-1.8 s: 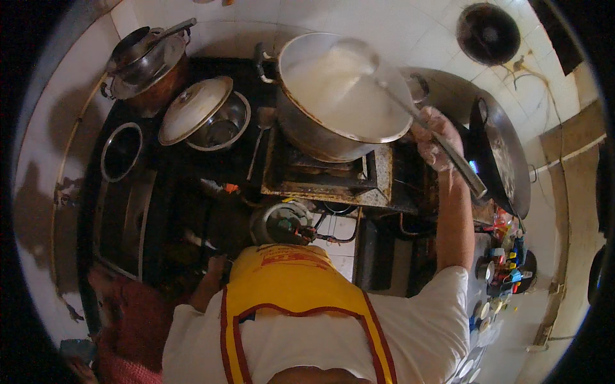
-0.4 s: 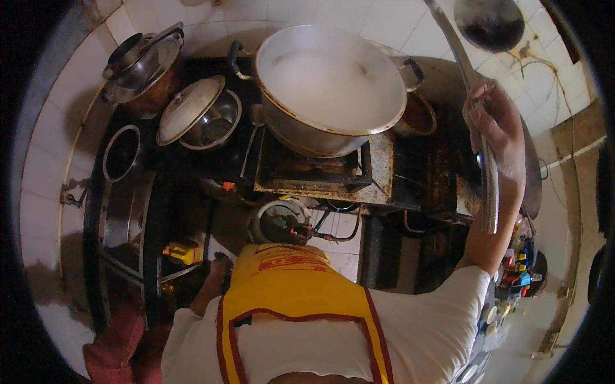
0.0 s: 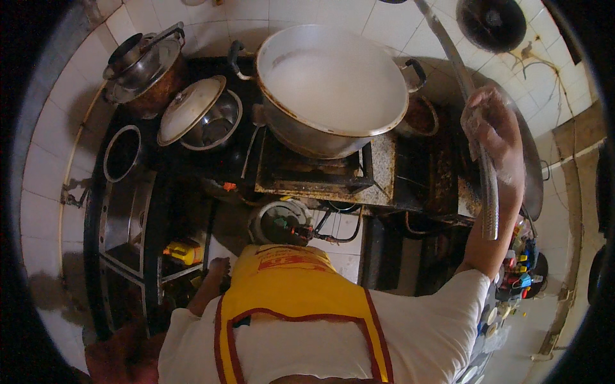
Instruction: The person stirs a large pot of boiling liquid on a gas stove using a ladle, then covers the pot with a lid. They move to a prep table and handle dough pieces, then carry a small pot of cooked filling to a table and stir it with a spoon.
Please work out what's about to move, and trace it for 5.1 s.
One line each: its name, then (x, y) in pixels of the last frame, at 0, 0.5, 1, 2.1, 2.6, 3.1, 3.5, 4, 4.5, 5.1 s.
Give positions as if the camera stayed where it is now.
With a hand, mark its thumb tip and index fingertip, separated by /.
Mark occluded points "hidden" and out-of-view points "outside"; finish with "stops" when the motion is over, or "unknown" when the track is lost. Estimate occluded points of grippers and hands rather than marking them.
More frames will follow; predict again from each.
long-handled metal ladle: (455, 60) (442, 66) (436, 68) (423, 77) (425, 81) (431, 84) (426, 93) (437, 93) (442, 94) (444, 95)
left hand: (228, 258)/(228, 263) (226, 261)/(226, 263) (225, 256)/(223, 260) (226, 256)/(227, 258) (225, 255)/(226, 260) (226, 255)/(227, 259) (230, 268)/(229, 265) (229, 271)/(228, 269) (227, 257)/(227, 260) (228, 255)/(228, 260)
right hand: (473, 123)/(470, 106) (460, 132)/(460, 116) (457, 136)/(457, 120) (446, 133)/(441, 129) (451, 135)/(448, 134) (458, 132)/(454, 132) (453, 132)/(449, 132) (464, 133)/(459, 134) (468, 136)/(462, 135) (470, 136)/(464, 138)

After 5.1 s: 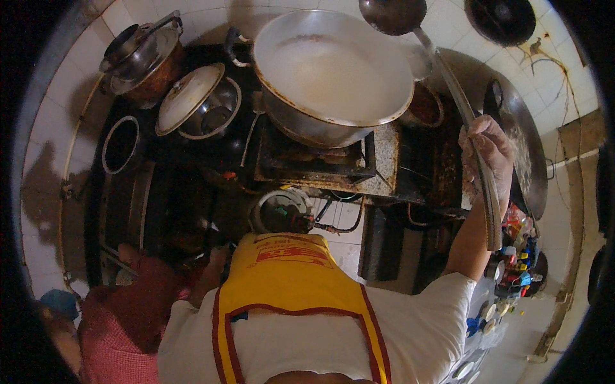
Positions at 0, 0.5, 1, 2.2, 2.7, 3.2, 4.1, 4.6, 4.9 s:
long-handled metal ladle: (454, 86) (456, 87) (461, 98) (407, 114) (383, 117) (394, 68) (392, 126) (375, 113) (416, 52)
left hand: (228, 245)/(228, 249) (239, 232)/(237, 232) (254, 216)/(249, 213) (227, 245)/(224, 248) (220, 254)/(218, 255) (219, 241)/(219, 241) stops
right hand: (479, 132)/(473, 133) (482, 136)/(476, 137) (485, 144)/(479, 141) (413, 122)/(408, 119) (407, 107)/(393, 109) (434, 105)/(425, 100) (392, 127)/(387, 124) (411, 113)/(399, 112) (439, 78)/(434, 76)

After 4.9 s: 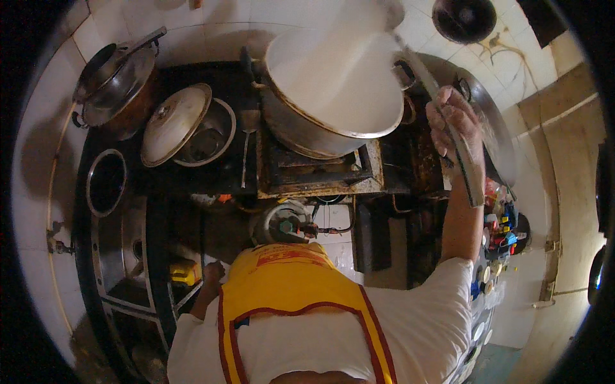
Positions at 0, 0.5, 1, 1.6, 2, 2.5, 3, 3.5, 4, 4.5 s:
long-handled metal ladle: (429, 84) (429, 81) (385, 133) (398, 103) (445, 40) (401, 130) (384, 130) (444, 66) (410, 97) (379, 128)
right hand: (447, 105)/(441, 101) (432, 121)/(428, 110) (391, 129)/(381, 129) (430, 117)/(420, 117) (459, 101)/(454, 94) (399, 133)/(394, 128) (410, 125)/(406, 130) (463, 102)/(455, 95) (414, 125)/(409, 117) (393, 121)/(381, 121)

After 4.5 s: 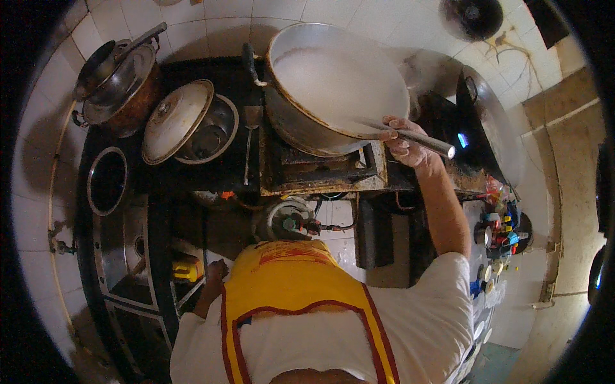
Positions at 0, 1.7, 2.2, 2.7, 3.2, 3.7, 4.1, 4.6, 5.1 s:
long-handled metal ladle: (384, 128) (386, 133) (424, 84) (427, 115) (406, 138) (384, 140) stops
left hand: (228, 263)/(226, 266) (222, 257)/(223, 262) (228, 265)/(225, 264) (227, 267)/(225, 265) (223, 268)/(220, 269) (225, 269)/(222, 271) (218, 269)/(217, 269) (220, 277)/(216, 274) (216, 271)/(216, 270)
right hand: (399, 121)/(387, 120) (401, 126)/(395, 128) (431, 129)/(428, 117) (416, 176)/(415, 163) (390, 198)/(392, 190) (369, 194)/(370, 187) stops

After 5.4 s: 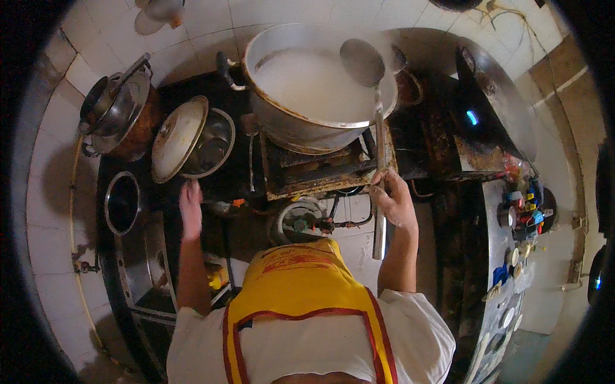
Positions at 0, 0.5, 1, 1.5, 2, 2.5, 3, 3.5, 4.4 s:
left hand: (194, 189)/(197, 187) (227, 175)/(228, 175) (240, 291)/(238, 290) (235, 256)/(236, 255) (245, 281)/(244, 280) (244, 264)/(244, 268) (244, 277)/(242, 277) (241, 267)/(242, 270) (243, 265)/(243, 268)

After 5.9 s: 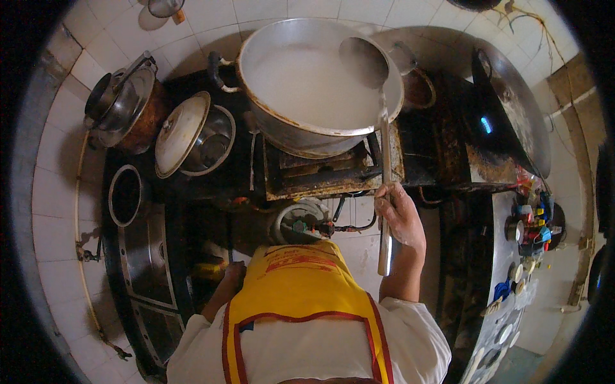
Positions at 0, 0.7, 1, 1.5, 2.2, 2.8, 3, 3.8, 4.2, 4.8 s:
long-handled metal ladle: (385, 139) (389, 139) (390, 138) (399, 126) (380, 121) (414, 18) (408, 45) (382, 119) (410, 57) (389, 107)
left hand: (243, 270)/(243, 270) (241, 261)/(245, 263) (243, 266)/(242, 268) (243, 259)/(244, 262) (246, 263)/(246, 267) (252, 259)/(253, 261) (248, 259)/(250, 261) (248, 265)/(249, 268) stops
right hand: (378, 203)/(378, 196) (381, 201)/(381, 195) (382, 200)/(382, 194) (403, 155)/(400, 151) (402, 111)/(387, 112) (448, 93)/(443, 79) (423, 112)/(418, 95) (408, 114)/(389, 109) (443, 105)/(435, 93) (391, 133)/(387, 121)

